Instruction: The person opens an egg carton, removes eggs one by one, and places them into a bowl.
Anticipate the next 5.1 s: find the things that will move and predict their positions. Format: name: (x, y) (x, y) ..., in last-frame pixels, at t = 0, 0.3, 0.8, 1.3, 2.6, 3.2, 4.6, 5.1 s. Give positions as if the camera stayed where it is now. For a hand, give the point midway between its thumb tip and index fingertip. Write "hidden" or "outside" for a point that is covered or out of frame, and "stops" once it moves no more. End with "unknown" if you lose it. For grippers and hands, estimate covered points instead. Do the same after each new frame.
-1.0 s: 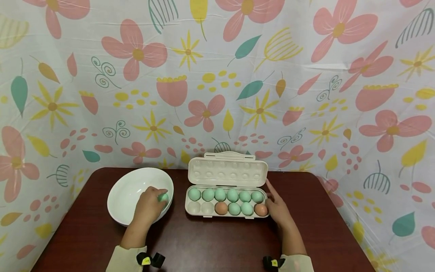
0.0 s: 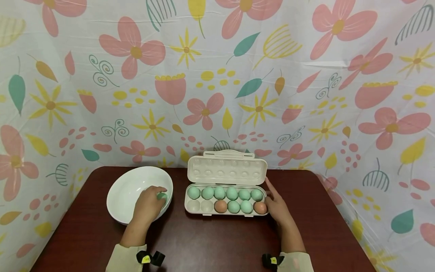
mint green egg: (161, 197) (159, 195) (151, 200) (141, 207) stops
left hand: (172, 195) (172, 189) (178, 182) (188, 183) (205, 194) (203, 191) (207, 191) (199, 188)

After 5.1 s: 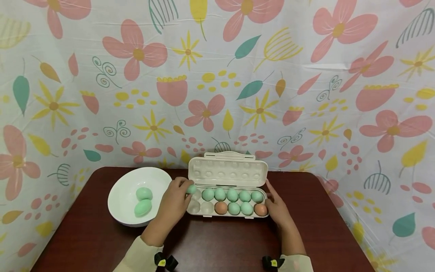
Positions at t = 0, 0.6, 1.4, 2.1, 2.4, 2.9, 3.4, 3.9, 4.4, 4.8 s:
mint green egg: (190, 189) (177, 185) (161, 183) (160, 192) (161, 193) (160, 195) (161, 197) (159, 196) stops
left hand: (200, 189) (186, 185) (170, 184) (169, 191) (168, 193) (166, 194) (166, 199) (167, 190) (169, 178) (176, 178)

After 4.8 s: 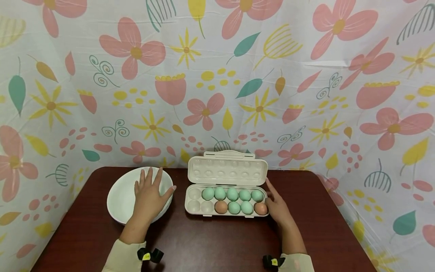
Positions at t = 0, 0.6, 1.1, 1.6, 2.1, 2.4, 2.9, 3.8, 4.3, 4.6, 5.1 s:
mint green egg: (208, 193) (208, 193) (208, 193) (208, 193) (208, 193) (208, 193) (208, 194) (208, 194) (207, 190) (206, 188) (199, 187)
left hand: (175, 178) (191, 184) (207, 188) (217, 192) (219, 194) (219, 194) (217, 195) (217, 194) (217, 191) (216, 189) (209, 187)

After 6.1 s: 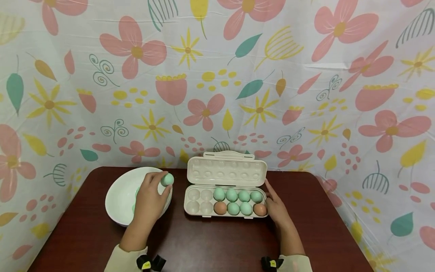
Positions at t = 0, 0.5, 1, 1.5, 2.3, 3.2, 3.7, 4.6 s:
mint green egg: (167, 180) (158, 183) (158, 190) (160, 196) (161, 199) (160, 200) stops
left hand: (176, 180) (166, 182) (167, 189) (169, 195) (171, 199) (172, 194) (168, 185) (179, 180)

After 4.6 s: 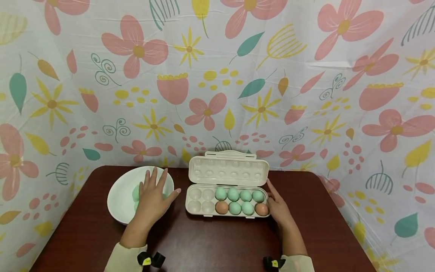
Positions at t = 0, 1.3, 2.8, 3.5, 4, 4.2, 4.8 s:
brown egg: (222, 207) (222, 207) (222, 208) (222, 208) (222, 205) (221, 202) (213, 192)
left hand: (180, 180) (223, 198) (233, 206) (232, 206) (232, 204) (231, 201) (223, 191)

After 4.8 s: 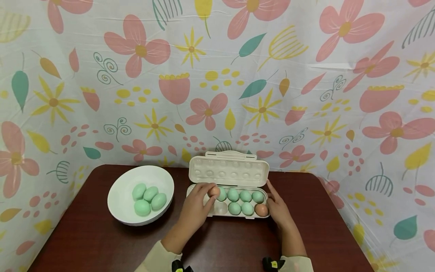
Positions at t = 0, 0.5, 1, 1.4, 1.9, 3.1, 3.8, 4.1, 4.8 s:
brown egg: (213, 192) (202, 184) (182, 176) (169, 174) (162, 178) (165, 187) (163, 189) (163, 189) hidden
left hand: (224, 191) (212, 183) (191, 173) (177, 171) (171, 175) (174, 185) (173, 187) (174, 184) (173, 173)

